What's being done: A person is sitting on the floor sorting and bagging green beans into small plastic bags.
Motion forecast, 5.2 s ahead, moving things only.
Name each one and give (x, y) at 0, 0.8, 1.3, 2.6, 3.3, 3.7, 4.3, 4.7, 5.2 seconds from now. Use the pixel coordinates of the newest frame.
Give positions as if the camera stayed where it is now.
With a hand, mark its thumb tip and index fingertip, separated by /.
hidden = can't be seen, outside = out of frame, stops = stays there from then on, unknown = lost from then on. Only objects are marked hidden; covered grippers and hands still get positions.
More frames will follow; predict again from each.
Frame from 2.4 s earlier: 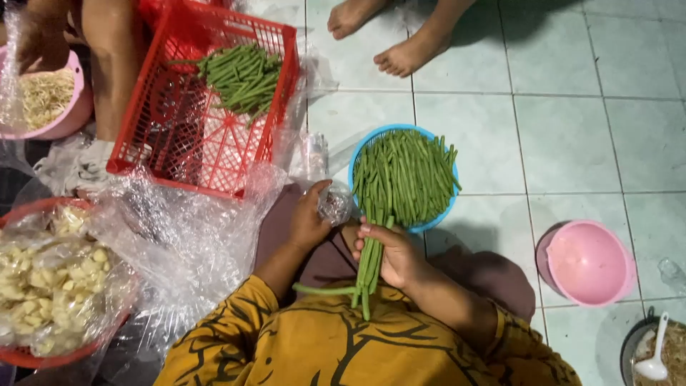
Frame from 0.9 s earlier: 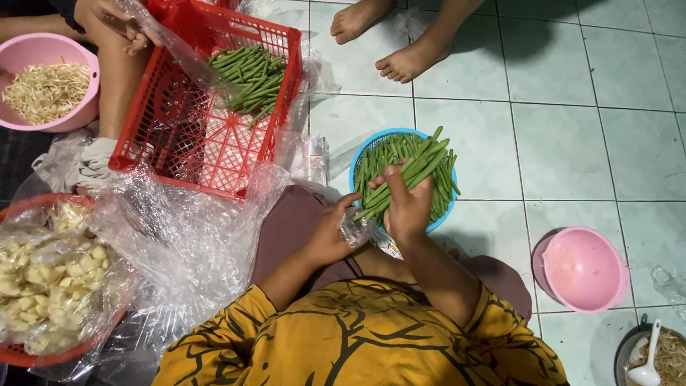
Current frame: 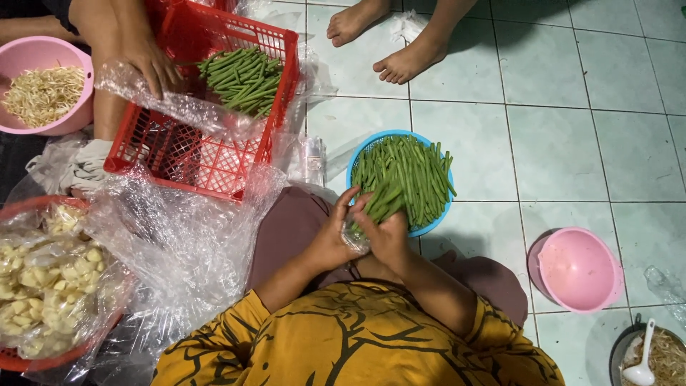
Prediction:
bunch of green beans: (381, 206) (350, 233) (348, 234) (365, 210) hidden hidden (374, 226) hidden hidden
small clear plastic bag: (357, 232) (353, 242) (358, 235) (365, 208) (394, 192) (382, 196) (379, 216) (368, 201) (360, 214)
left hand: (373, 245)/(358, 183) (349, 247)/(362, 201) (350, 253)/(355, 200) (348, 210)/(350, 203) (365, 230)/(368, 233) (361, 165)/(367, 165) (373, 214)/(378, 205) (358, 208)/(363, 202) (355, 213)/(357, 210)
right hand: (354, 213)/(356, 206) (363, 238)/(358, 220) (356, 231)/(350, 216) (360, 237)/(362, 182) (372, 217)/(354, 208) (402, 217)/(382, 221) (378, 207)/(392, 188) (362, 216)/(364, 210) (367, 215)/(362, 212)

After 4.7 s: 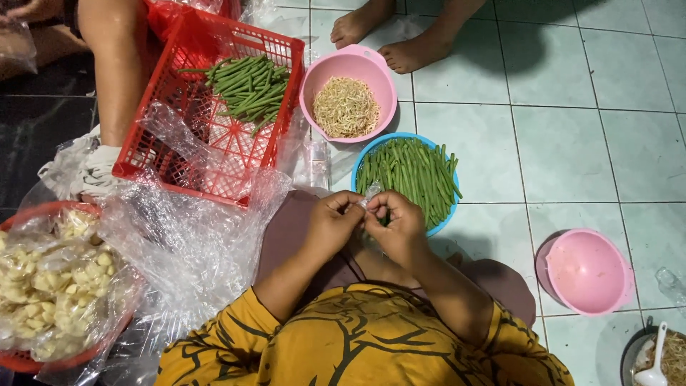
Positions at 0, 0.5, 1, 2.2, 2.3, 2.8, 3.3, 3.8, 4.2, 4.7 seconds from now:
small clear plastic bag: (370, 200) (362, 213) (349, 213) (237, 136) stops
small clear plastic bag: (182, 139) (182, 139) (182, 139) (250, 97) (311, 142) (363, 174) (377, 190) (368, 199) (362, 209) (366, 208)
left hand: (360, 207)/(365, 201) (357, 212)/(360, 209) (350, 210)/(353, 189) (248, 140)/(257, 133) (298, 162)/(309, 153) (378, 212)/(372, 196) (364, 216)/(365, 217) (351, 203)/(354, 206) (368, 247)/(364, 186) (363, 217)/(362, 177)
right hand: (365, 215)/(366, 209) (369, 214)/(364, 211) (352, 216)/(357, 218) (371, 193)/(372, 181) (380, 168)/(374, 160) (371, 204)/(377, 192) (383, 220)/(377, 220) (371, 227)/(360, 221) (366, 223)/(362, 208) (402, 180)/(434, 170)

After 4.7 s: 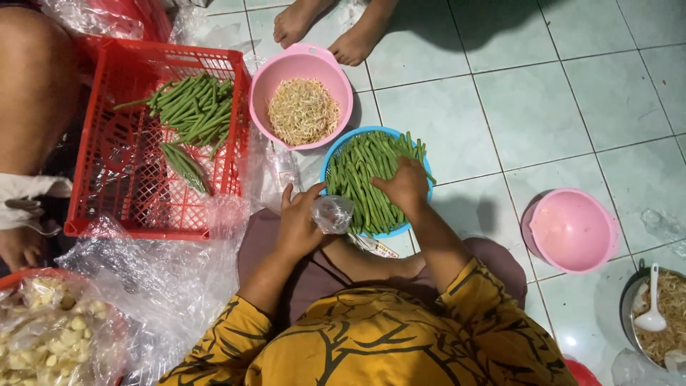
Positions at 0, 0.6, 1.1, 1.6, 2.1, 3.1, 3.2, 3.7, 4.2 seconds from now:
small clear plastic bag: (333, 213) (340, 216) (333, 210) (329, 211) (333, 210) (331, 234) (335, 240) (331, 229) (334, 231)
bunch of green beans: hidden hidden (398, 153) (412, 166) (416, 143) (362, 238) (366, 224) (336, 229) (338, 238)
left hand: (334, 222)/(325, 183) (343, 223)/(334, 188) (337, 218)/(326, 184) (337, 216)/(324, 184) (342, 215)/(328, 183) (343, 248)/(327, 183) (348, 254)/(337, 189) (342, 246)/(323, 182) (350, 246)/(350, 221)
right hand: (370, 176)/(402, 160) (371, 174)/(391, 162) (379, 162)/(401, 155) (393, 170)/(398, 161) (409, 139)/(414, 133) (340, 243)/(347, 238) (335, 227)/(340, 218) (319, 248)/(327, 207) (348, 225)/(344, 211)

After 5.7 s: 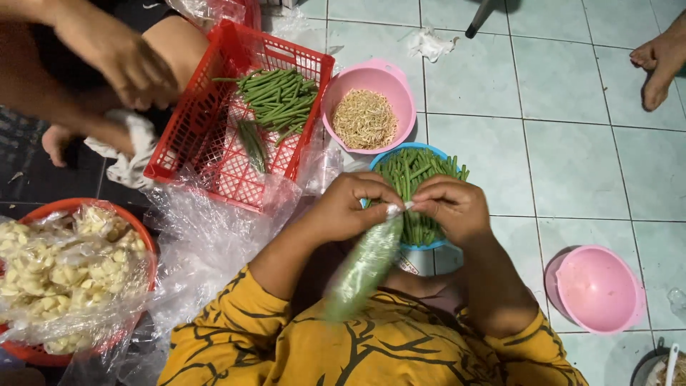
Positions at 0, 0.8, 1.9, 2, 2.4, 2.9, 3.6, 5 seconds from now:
small clear plastic bag: (364, 263) (372, 217) (281, 134) (259, 125) (219, 172) stops
bunch of green beans: (361, 270) hidden (284, 138) (269, 146) (219, 172) stops
small clear plastic bag: hidden hidden hidden hidden hidden (254, 202) (378, 214) (367, 227)
left hand: (393, 212)/(395, 208) (362, 212)/(366, 205) (265, 123)/(267, 118) (254, 124)/(253, 120) (244, 191)/(236, 178) (237, 213)/(235, 205) (368, 210)/(369, 210) (385, 261)/(374, 199)
right hand: (413, 209)/(415, 202) (367, 221)/(369, 212) (382, 194)/(380, 188) (389, 197)/(387, 191) (359, 220)/(356, 212) (332, 217)/(329, 198) (390, 209)/(401, 205) (376, 240)/(374, 228)

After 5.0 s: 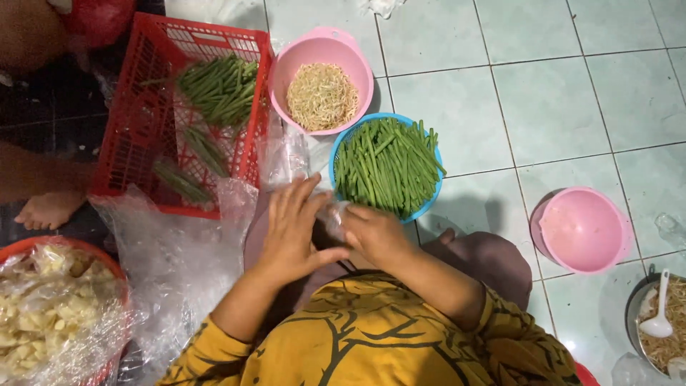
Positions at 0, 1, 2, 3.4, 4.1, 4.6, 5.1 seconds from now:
small clear plastic bag: (333, 220) (329, 208) (339, 203) (354, 221) (338, 202) (337, 219) (341, 229)
bunch of green beans: hidden (390, 155) (408, 159) (387, 159) (383, 178) (383, 222) (384, 228)
left hand: (353, 255)/(330, 193) (328, 226)/(321, 177) (342, 216)/(332, 176) (350, 235)/(357, 190) (362, 220)/(347, 179) (360, 244)/(351, 184) (353, 260)/(358, 196)
right hand: (345, 232)/(342, 220) (374, 176)/(393, 161) (396, 154)/(439, 130) (378, 149)/(409, 119) (366, 168)/(410, 137) (362, 232)/(385, 184) (360, 234)/(365, 211)

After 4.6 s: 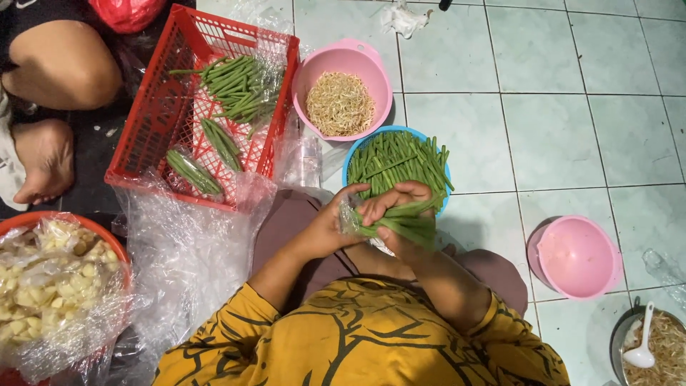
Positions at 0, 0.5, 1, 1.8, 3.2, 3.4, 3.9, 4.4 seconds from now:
small clear plastic bag: (352, 216) (355, 226) (353, 231) (351, 216) (364, 203) (350, 236) (374, 149) (339, 183)
bunch of green beans: (399, 220) (398, 226) (398, 249) (374, 206) (354, 216) (348, 240) (376, 135) hidden
left hand: (372, 242)/(368, 183) (364, 256)/(373, 195) (363, 264)/(376, 195) (361, 225)/(338, 187) (365, 219)/(368, 213) (358, 208)/(367, 210) (362, 173)/(378, 165) (349, 195)/(352, 187)
right hand: (378, 228)/(404, 183) (374, 231)/(381, 209) (380, 259)/(383, 239) (363, 205)/(370, 195) (372, 184)/(364, 176) (359, 202)/(342, 195) (385, 206)/(375, 202) (359, 199)/(361, 183)

